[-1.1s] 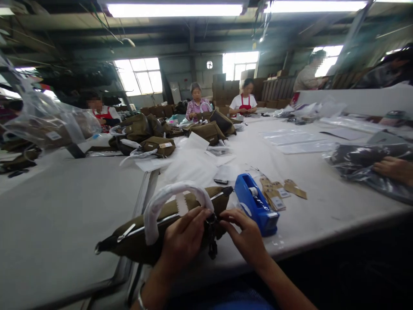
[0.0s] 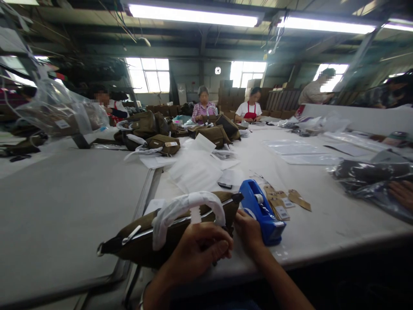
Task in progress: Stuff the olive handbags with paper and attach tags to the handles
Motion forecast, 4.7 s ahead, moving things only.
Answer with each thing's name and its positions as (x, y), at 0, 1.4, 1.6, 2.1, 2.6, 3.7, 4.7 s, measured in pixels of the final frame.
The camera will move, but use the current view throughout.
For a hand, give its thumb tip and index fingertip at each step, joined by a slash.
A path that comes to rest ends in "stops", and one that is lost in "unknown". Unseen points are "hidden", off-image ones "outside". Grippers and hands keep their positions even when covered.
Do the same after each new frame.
left hand: (230, 243)/(234, 250) (223, 234)/(225, 243) (213, 232)/(216, 227) (222, 233)/(213, 225) (219, 234)/(212, 224) (222, 235)/(212, 219) (213, 227)/(214, 225)
right hand: (235, 219)/(227, 218) (250, 227)/(246, 228) (233, 233)/(230, 234) (233, 248)/(227, 248) (228, 250)/(224, 254) (248, 234)/(244, 232) (239, 233)/(234, 231)

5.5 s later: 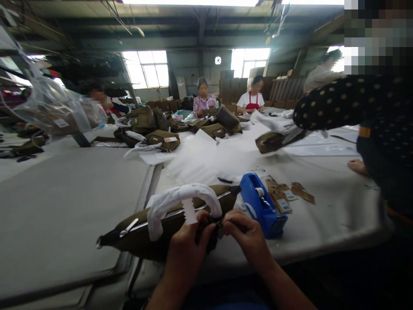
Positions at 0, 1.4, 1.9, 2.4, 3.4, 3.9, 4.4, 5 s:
olive handbag with wrapped handles and charm: (170, 224) (171, 220) (171, 218) (171, 215) (171, 219) (177, 212) (181, 207) (171, 219)
left hand: (208, 225)/(209, 216) (208, 220)/(210, 217) (206, 216)/(209, 210) (206, 211)/(208, 208) (206, 209)/(205, 209) unknown
right hand: (223, 223)/(223, 232) (221, 219)/(217, 218) (221, 215)/(218, 213) (221, 211)/(219, 209) (234, 205)/(223, 203) (229, 203)/(228, 202) (246, 214)/(241, 208) (232, 213)/(229, 205)

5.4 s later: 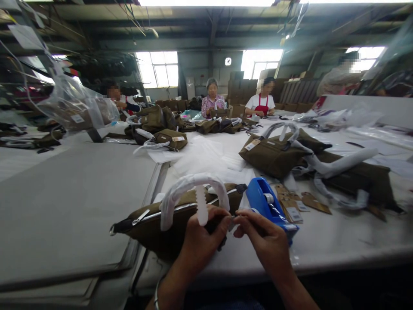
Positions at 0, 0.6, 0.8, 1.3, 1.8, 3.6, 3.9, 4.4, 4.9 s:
olive handbag with wrapped handles and charm: (179, 220) (179, 220) (178, 221) (197, 207) (202, 203) (179, 215) (178, 215) (180, 214) (182, 218)
white wrapping paper sheet: hidden hidden hidden hidden hidden (228, 171) (246, 170) (272, 265) (246, 268)
right hand: (239, 220)/(236, 214) (237, 221)/(234, 217) (236, 221)/(235, 217) (241, 220)/(233, 213) (235, 217)/(228, 217) (232, 188)/(233, 179) (253, 184)/(266, 170) (286, 257)/(276, 249) (254, 244)/(241, 236)

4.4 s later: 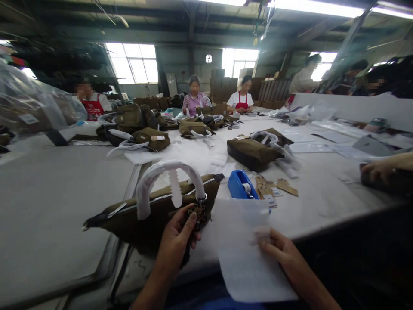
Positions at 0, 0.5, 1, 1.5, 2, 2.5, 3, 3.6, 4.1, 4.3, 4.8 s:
white wrapping paper sheet: (248, 248) (225, 255) (216, 253) (204, 239) (209, 245) (211, 248) (204, 247) (198, 248) (196, 252) (196, 252) (198, 233)
left hand: (199, 213)/(196, 206) (198, 220)/(193, 209) (206, 229)/(197, 220) (194, 237)/(186, 225) (203, 229)/(202, 216) (203, 220)/(199, 207) (202, 221)/(200, 211) (195, 224)/(194, 207) (189, 223)/(184, 222) (192, 225)/(191, 220) (190, 231)/(196, 217)
right hand: (259, 239)/(252, 234) (231, 232)/(222, 227) (214, 229)/(203, 225) (208, 216)/(202, 214) (208, 220)/(202, 217) (228, 207)/(214, 211) (206, 224)/(206, 224) (201, 219)/(203, 223) (199, 221)/(203, 227) (198, 222)/(204, 228) (197, 224)/(205, 230)

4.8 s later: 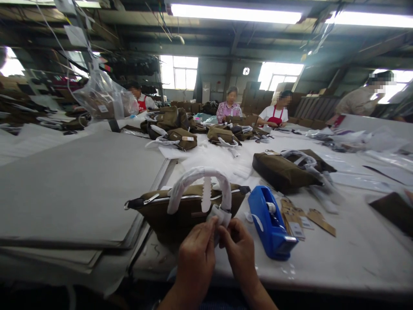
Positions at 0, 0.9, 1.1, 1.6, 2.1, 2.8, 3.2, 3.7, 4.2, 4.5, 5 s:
white wrapping paper sheet: (217, 234) (209, 254) (209, 254) (214, 252) (214, 245) (213, 247) (211, 248) (212, 242) (210, 243) (212, 243) (214, 245)
piece of clear tape: hidden hidden hidden hidden hidden (290, 258) (285, 262) (222, 211) (224, 215) hidden hidden
left hand: (211, 230)/(219, 218) (219, 232)/(217, 224) (220, 233)/(216, 218) (226, 229)/(223, 226) (225, 224)/(221, 224) (226, 223)/(221, 224) (225, 225)/(221, 225) (225, 223)/(221, 226) (224, 226)/(222, 226) (226, 225)/(223, 225) (227, 220)/(223, 223)
right hand: (218, 226)/(223, 235) (223, 223)/(221, 233) (223, 223)/(220, 232) (231, 222)/(226, 221) (284, 221)/(279, 225) (293, 251)/(290, 256) (289, 262)/(286, 261) (223, 210)/(226, 217) (224, 211)/(233, 225) (239, 212)/(233, 216) (218, 249)/(218, 244)

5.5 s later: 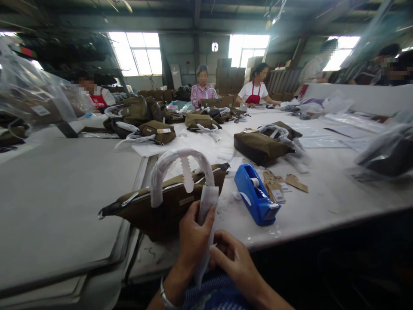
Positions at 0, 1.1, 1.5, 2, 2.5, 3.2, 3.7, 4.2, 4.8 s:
white wrapping paper sheet: (206, 231) (204, 235) (204, 234) (205, 233) (207, 233) (205, 235) (207, 235) (209, 230) (226, 208)
piece of clear tape: hidden hidden (275, 223) (250, 239) (205, 237) hidden hidden hidden hidden
left hand: (214, 206)/(209, 207) (205, 232)/(201, 225) (206, 230)/(203, 225) (208, 232)/(203, 225) (206, 240)/(204, 230) (205, 236)/(200, 225) (209, 234)/(191, 210) (220, 229)/(222, 219) (259, 172)/(266, 163)
right hand: (209, 248)/(208, 247) (265, 192)/(263, 192) (279, 215)/(277, 214) (256, 239)/(254, 241) (205, 235)/(210, 244) (224, 223)/(224, 225) (200, 231)/(200, 216) (296, 181)/(293, 180) (282, 167)/(279, 169)

